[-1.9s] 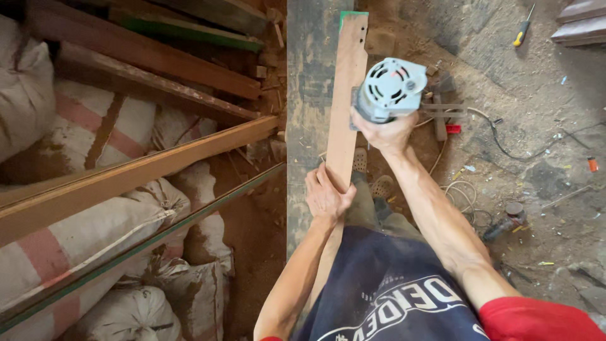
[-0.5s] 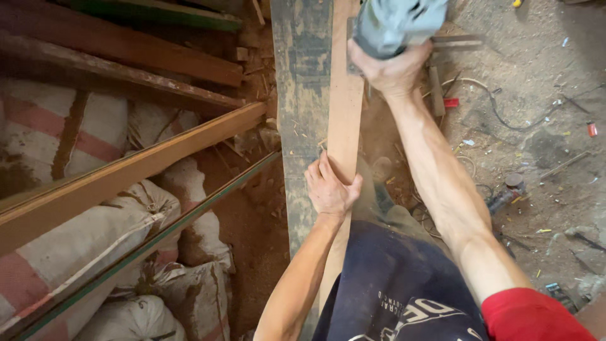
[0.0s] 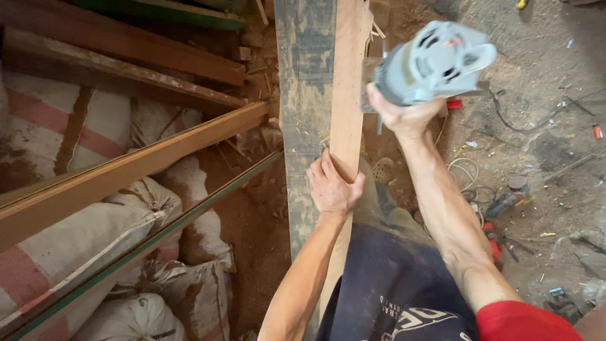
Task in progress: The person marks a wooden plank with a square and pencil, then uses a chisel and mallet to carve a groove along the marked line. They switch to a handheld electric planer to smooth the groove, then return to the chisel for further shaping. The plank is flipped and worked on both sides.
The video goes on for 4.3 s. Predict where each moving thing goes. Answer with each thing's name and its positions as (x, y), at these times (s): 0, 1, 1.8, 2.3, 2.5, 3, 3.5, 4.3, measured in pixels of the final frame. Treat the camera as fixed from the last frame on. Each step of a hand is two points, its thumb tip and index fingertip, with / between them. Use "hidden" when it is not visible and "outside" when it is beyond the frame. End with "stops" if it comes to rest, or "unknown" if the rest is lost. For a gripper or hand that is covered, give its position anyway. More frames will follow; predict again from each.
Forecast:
light blue electric trim router: (428, 68) (391, 63) (458, 64) (486, 183) (493, 192) (481, 180) (489, 162) (578, 126)
long grooved wooden plank with green tip: (345, 152) (345, 150) (344, 147) (344, 162) (344, 162) (339, 165) (318, 173) (359, 122)
left hand: (359, 174)/(325, 150) (359, 175)/(325, 149) (359, 170)/(324, 147) (521, 179)/(513, 157) (536, 182)/(525, 165) (353, 208)/(330, 186) (324, 206)/(310, 192) (453, 160)/(453, 147)
right hand: (376, 89)/(427, 57) (349, 71)/(369, 48) (400, 83)/(443, 53) (446, 196)/(479, 166) (452, 204)/(489, 172) (453, 208)/(479, 177) (460, 182)/(486, 156) (554, 131)/(555, 126)

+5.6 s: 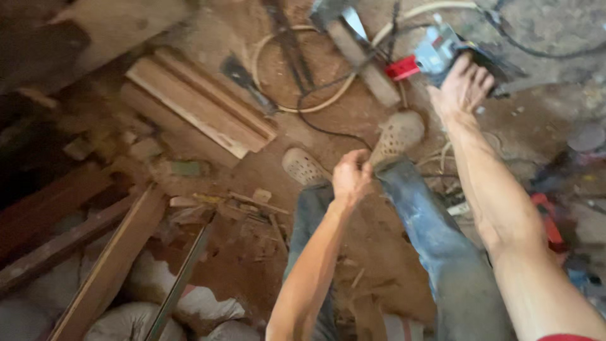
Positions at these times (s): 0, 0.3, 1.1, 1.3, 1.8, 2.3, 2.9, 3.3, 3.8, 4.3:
wide steel chisel: (248, 83) (248, 83) (248, 77) (259, 95) outside outside outside outside outside outside
hatchet with wooden handle: (355, 49) (355, 49) (342, 19) (338, 61) outside outside outside outside outside outside
left hand: (367, 160)/(365, 152) (353, 154)/(349, 144) (281, 95)/(259, 95) (282, 108)/(267, 111) (266, 334)/(260, 307) outside outside outside outside outside
right hand: (431, 86)/(471, 52) (427, 86)/(468, 58) (346, 42)/(353, 19) (339, 74)/(343, 62) outside outside outside outside outside outside

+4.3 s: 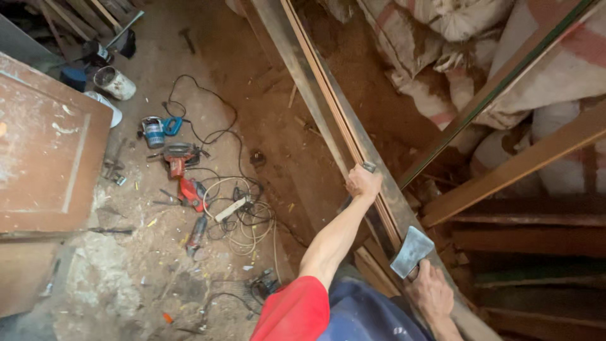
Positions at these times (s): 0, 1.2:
wide steel chisel: (363, 177) (377, 229)
hatchet with wooden handle: (424, 277) (452, 310)
left hand: (375, 172)/(361, 167) (397, 229)/(375, 225)
right hand: (405, 277)/(419, 268) (439, 312)/(452, 310)

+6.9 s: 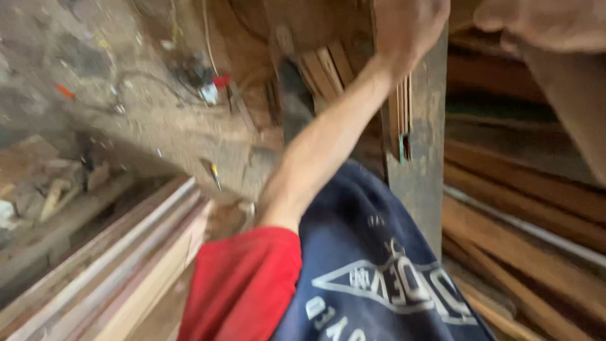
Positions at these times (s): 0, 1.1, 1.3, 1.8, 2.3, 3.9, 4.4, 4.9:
long grooved wooden plank with green tip: (402, 104) (402, 104) (402, 104) (400, 89) (404, 66) (478, 91) stops
wide steel chisel: hidden (424, 3) (419, 19) (380, 28) (368, 34) hidden (440, 57) (448, 38)
hatchet with wooden handle: (559, 66) (528, 70) (523, 71) (432, 111) (432, 110) (554, 91) (572, 96) (584, 102)
left hand: outside outside (445, 2)/outside outside/(393, 1) outside/(385, 7) unknown
right hand: (464, 31)/(479, 17) (461, 60)/(483, 29) (485, 69)/(512, 38) (394, 129)/(428, 102) (401, 125)/(424, 102) (536, 78)/(548, 64) (527, 46)/(543, 24) (527, 48)/(541, 26)

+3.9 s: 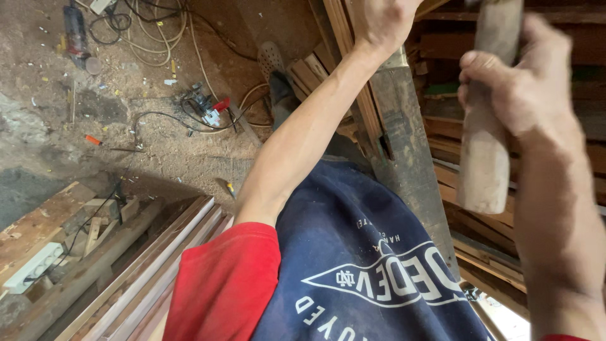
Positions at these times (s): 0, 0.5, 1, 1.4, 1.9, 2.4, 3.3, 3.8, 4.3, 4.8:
long grooved wooden plank with green tip: (360, 81) (360, 81) (360, 81) (360, 81) (360, 81) (360, 81) (351, 92) outside outside outside
wide steel chisel: hidden (388, 51) (389, 31) (389, 14) (389, 18) (365, 23) (335, 19) (355, 21) outside (472, 33)
hatchet with wooden handle: (494, 66) (506, 69) (518, 74) (499, 74) (490, 77) (450, 94) (416, 122) (415, 127) (421, 98) (414, 159)
right hand: (470, 57)/(483, 39) (447, 29)/(459, 3) (445, 32)/(456, 6) (444, 32)/(455, 5) (445, 40)/(458, 14) (404, 112)/(428, 93) (380, 135)/(399, 118) (388, 127)/(412, 123) (421, 79)/(421, 96) (404, 138)/(416, 142)

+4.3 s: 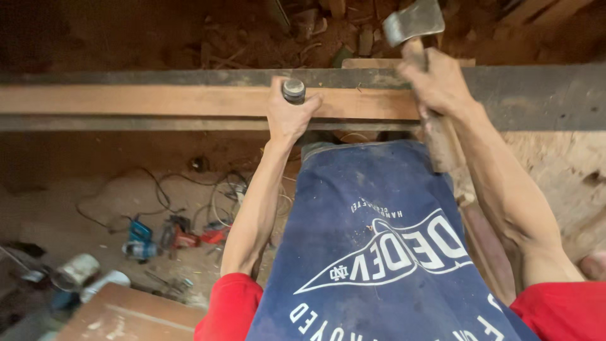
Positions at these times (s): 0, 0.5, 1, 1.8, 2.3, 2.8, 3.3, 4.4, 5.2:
long grooved wooden plank with green tip: (213, 101) (213, 101) (213, 101) (213, 101) (213, 101) (213, 101) (213, 101) (217, 97) (270, 100)
wide steel chisel: (294, 95) (389, 44) (399, 53) (402, 72) (402, 74) (398, 85) (364, 48) (491, 121) (494, 140)
hatchet with wooden handle: (421, 71) (471, 121) (474, 123) (503, 90) (537, 70) (446, 98) (473, 101) (509, 140) (509, 158)
left hand: (321, 93)/(298, 83) (425, 53)/(398, 40) (427, 58)/(413, 55) (423, 78)/(414, 70) (420, 79)/(412, 74) (418, 91)/(416, 77) (390, 46)/(384, 48) (291, 119)/(293, 80) (345, 124)/(342, 92)
right hand: (404, 70)/(420, 66) (444, 124)/(457, 109) (447, 131)/(461, 119) (449, 108)/(465, 92) (475, 89)/(513, 55) (436, 126)/(452, 101) (443, 125)/(457, 98) (522, 127)/(512, 126) (524, 138)/(515, 136)

